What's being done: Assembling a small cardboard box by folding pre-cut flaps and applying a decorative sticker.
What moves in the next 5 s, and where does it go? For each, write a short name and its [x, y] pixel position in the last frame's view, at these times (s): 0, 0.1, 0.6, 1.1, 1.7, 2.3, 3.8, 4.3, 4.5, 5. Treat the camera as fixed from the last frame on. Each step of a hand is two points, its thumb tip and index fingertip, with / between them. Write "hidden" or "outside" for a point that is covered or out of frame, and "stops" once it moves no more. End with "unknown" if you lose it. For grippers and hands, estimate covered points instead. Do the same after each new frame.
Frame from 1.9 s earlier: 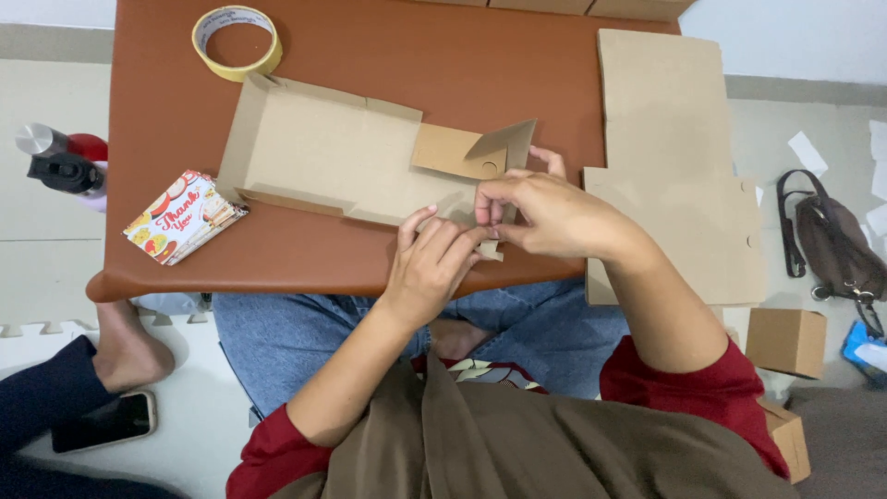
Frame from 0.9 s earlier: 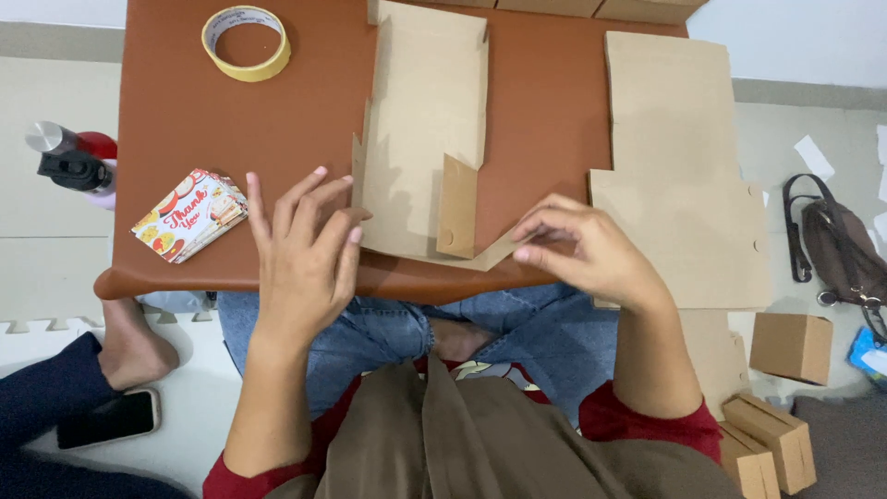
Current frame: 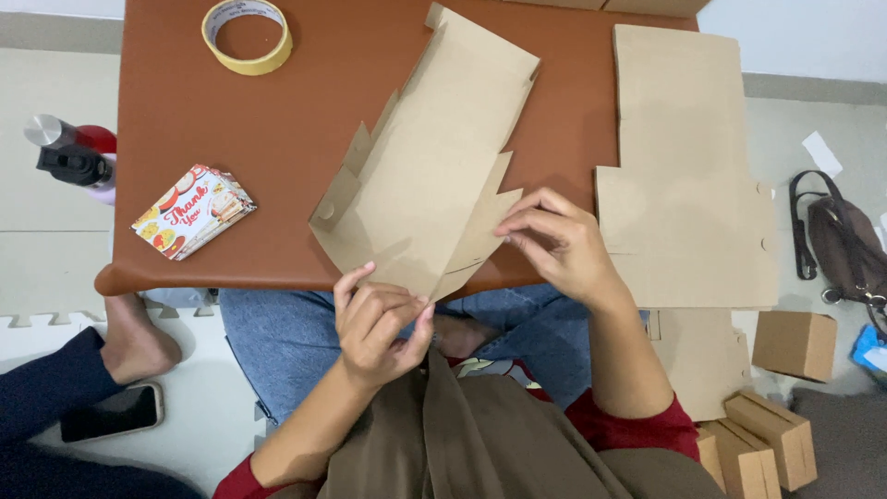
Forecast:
brown folding cardboard box: [423, 159] [422, 164] [432, 158] [427, 153] [423, 144] [446, 159] [456, 163] [456, 159] [452, 159] [463, 149]
left hand: [431, 307]/[426, 307] [427, 305]/[425, 307] [442, 274]/[441, 265] [434, 267]/[432, 256] [442, 272]/[442, 262] [392, 267]/[390, 268] [436, 253]/[436, 269] [436, 249]/[441, 263] [444, 243]/[441, 259] [457, 254]/[440, 252]
right hand: [501, 233]/[498, 236] [510, 242]/[504, 244] [467, 269]/[469, 280] [458, 274]/[464, 287] [453, 272]/[452, 275] [484, 224]/[479, 203] [451, 234]/[457, 241] [448, 240]/[453, 244] [449, 228]/[458, 240] [453, 228]/[460, 228]

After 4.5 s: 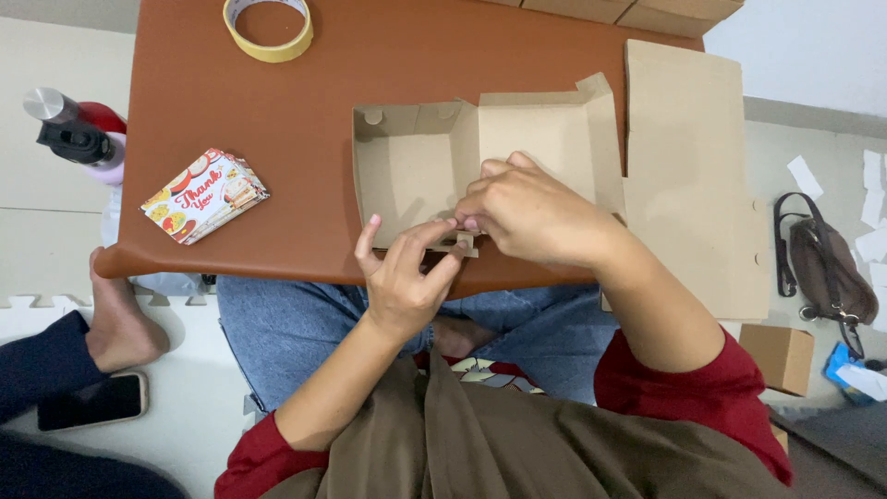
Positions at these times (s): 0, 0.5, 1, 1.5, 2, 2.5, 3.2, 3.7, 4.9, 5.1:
brown folding cardboard box: [475, 155] [486, 146] [486, 138] [466, 149] [476, 127] [470, 140] [468, 147] [474, 143] [471, 138] [473, 133]
left hand: [462, 238]/[458, 253] [475, 249]/[459, 246] [464, 241]/[456, 246] [474, 246]/[465, 241] [428, 279]/[459, 237] [434, 189]/[419, 193] [471, 230]/[483, 215] [484, 222]/[477, 216] [466, 225]/[472, 212] [457, 217]/[485, 197]
right hand: [467, 223]/[475, 235] [468, 224]/[475, 225] [471, 216]/[469, 220] [479, 232]/[478, 231] [514, 208]/[498, 176] [497, 242]/[485, 237] [498, 247]/[494, 247] [490, 246]/[488, 263] [491, 233]/[494, 237] [500, 220]/[497, 212]

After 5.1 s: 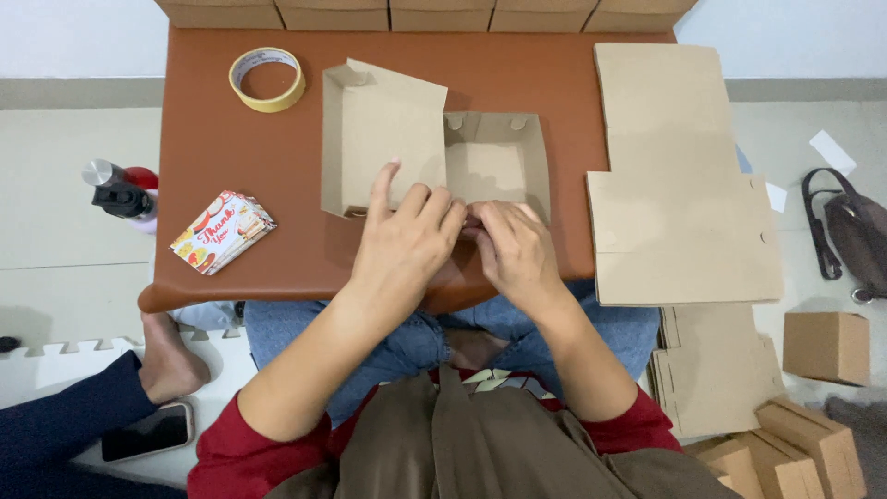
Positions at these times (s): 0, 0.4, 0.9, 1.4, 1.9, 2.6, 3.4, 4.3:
brown folding cardboard box: [437, 150] [437, 158] [429, 151] [445, 141] [453, 137] [449, 143] [432, 182] [487, 168]
left hand: [434, 227]/[453, 206] [340, 231]/[351, 228] [349, 222]/[350, 215] [392, 222]/[387, 216] [399, 219]/[396, 215] [397, 228]/[384, 217] [364, 273]/[368, 213] [456, 250]/[459, 249]
right hand: [475, 226]/[468, 218] [469, 238]/[465, 211] [405, 225]/[397, 230] [404, 238]/[403, 247] [406, 240]/[407, 245] [398, 232]/[399, 240] [492, 256]/[488, 270] [493, 239]/[484, 233]

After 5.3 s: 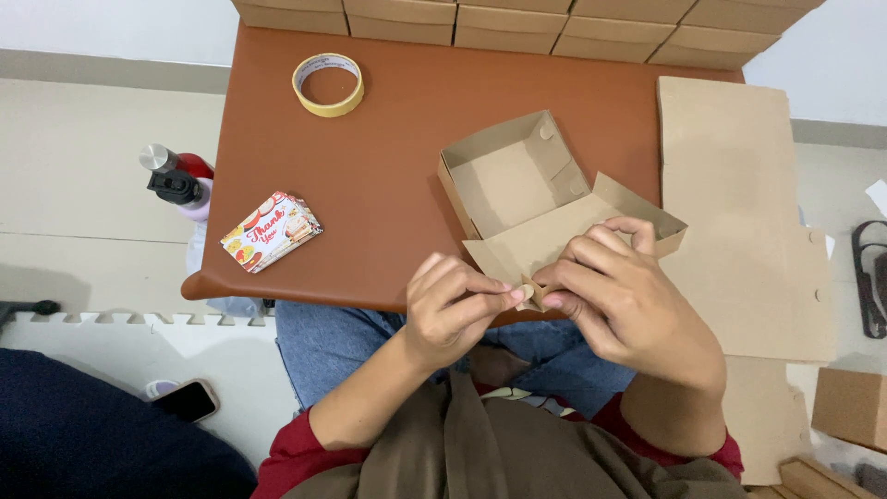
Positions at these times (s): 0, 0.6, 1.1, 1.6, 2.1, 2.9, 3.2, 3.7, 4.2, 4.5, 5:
brown folding cardboard box: [547, 211] [546, 206] [539, 198] [529, 181] [516, 157] [508, 154] stops
left hand: [516, 294]/[519, 294] [530, 304]/[530, 263] [533, 284]/[539, 285] [471, 275]/[444, 234] [502, 266]/[496, 265] [278, 279]/[231, 220] [275, 268]/[256, 217] [273, 263]/[254, 215] [275, 261]/[257, 216] [281, 264]/[261, 220] [285, 266]/[262, 220]
right hand: [543, 293]/[537, 292] [545, 303]/[542, 309] [548, 296]/[556, 287] [662, 225]/[646, 223] [516, 269]/[518, 253] [287, 284]/[252, 209] [275, 274]/[259, 214] [264, 271]/[259, 213] [273, 259]/[270, 211] stops

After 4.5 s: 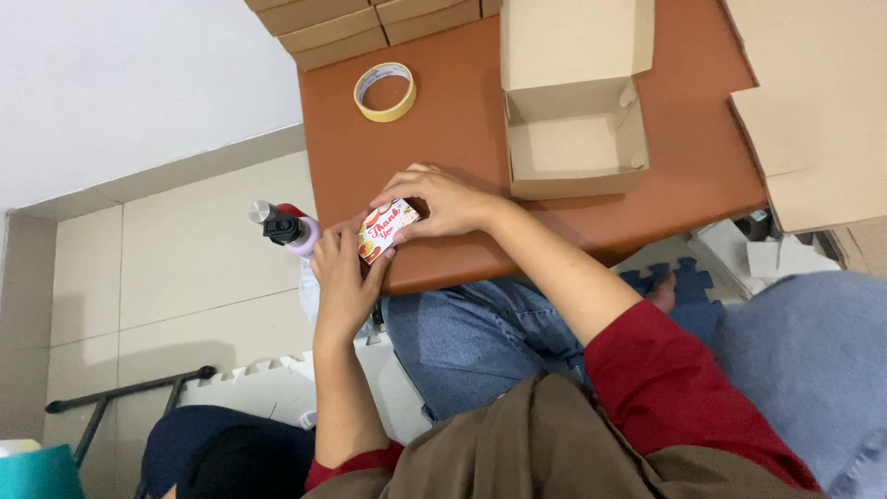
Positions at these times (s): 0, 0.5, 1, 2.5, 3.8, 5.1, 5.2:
brown folding cardboard box: [575, 86] [575, 86] [575, 86] [575, 86] [582, 116] [575, 129] [575, 129]
single Thank You sticker: hidden hidden [378, 223] [569, 115] hidden hidden hidden
left hand: [395, 251]/[367, 219] [398, 254]/[367, 220] [404, 264]/[363, 206] [565, 118]/[547, 131] [507, 175]/[531, 109] [521, 185]/[530, 154] [526, 190]/[529, 156]
right hand: [393, 247]/[376, 208] [391, 243]/[376, 207] [390, 216]/[381, 211] [592, 105]/[597, 105] [672, 148]/[658, 77] [641, 158]/[639, 117] [641, 157]/[639, 119]

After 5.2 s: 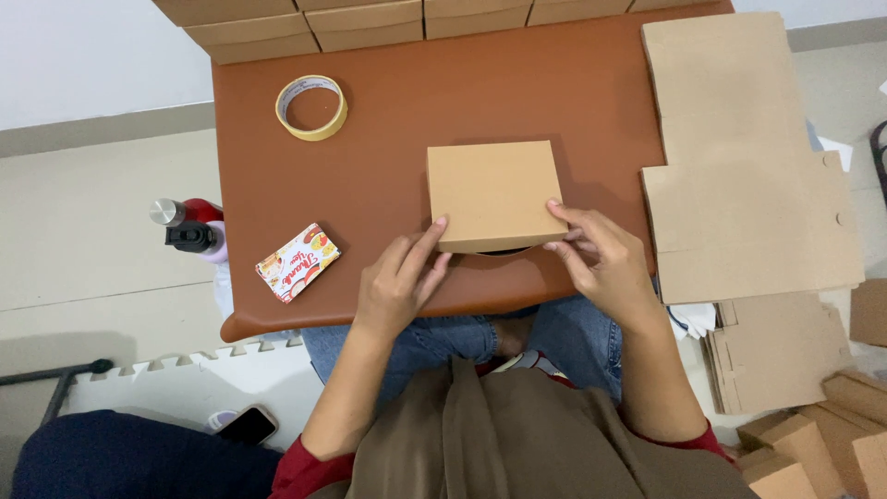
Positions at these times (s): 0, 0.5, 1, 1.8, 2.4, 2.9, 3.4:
left hand: [441, 254]/[444, 227] [453, 248]/[442, 221] [438, 242]/[439, 215] [431, 237]/[413, 201] [430, 245]/[378, 203] [434, 248]/[377, 203] [443, 244]/[435, 216]
right hand: [546, 241]/[549, 208] [546, 241]/[551, 209] [549, 239]/[551, 207] [540, 231]/[544, 203] [450, 241]/[447, 220] [446, 241]/[439, 224] [550, 227]/[544, 209]

